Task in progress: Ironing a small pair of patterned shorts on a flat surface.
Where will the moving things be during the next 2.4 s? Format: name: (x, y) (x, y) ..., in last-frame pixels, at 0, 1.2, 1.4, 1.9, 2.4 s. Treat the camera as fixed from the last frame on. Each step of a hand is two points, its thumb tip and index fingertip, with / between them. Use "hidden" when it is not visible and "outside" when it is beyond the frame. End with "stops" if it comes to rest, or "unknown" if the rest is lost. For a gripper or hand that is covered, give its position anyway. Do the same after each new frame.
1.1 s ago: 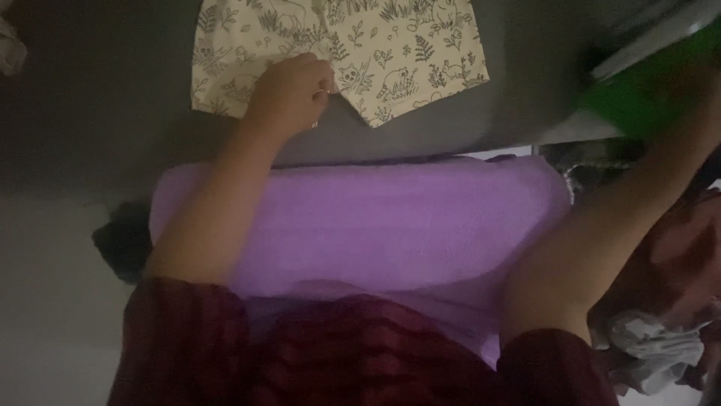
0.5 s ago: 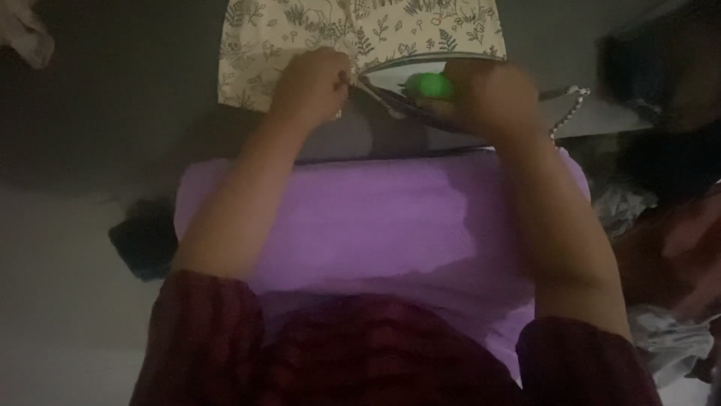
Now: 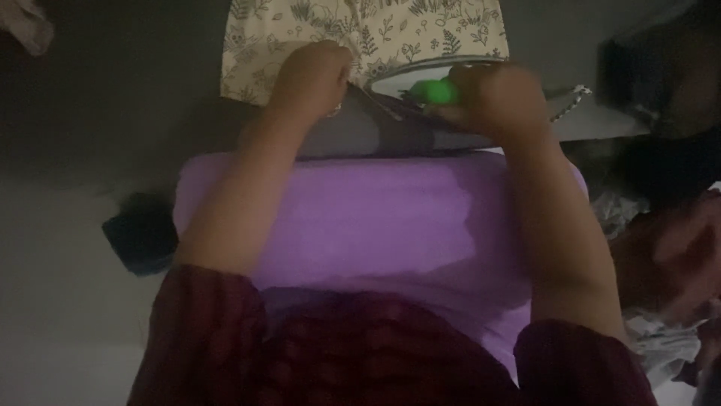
green and white iron: (453, 92) (450, 90) (449, 92) (453, 99) (454, 110)
right hand: (430, 108)/(457, 81) (428, 111)/(463, 84) (425, 113)/(457, 84) (425, 121)/(451, 92) (435, 128)/(449, 101)

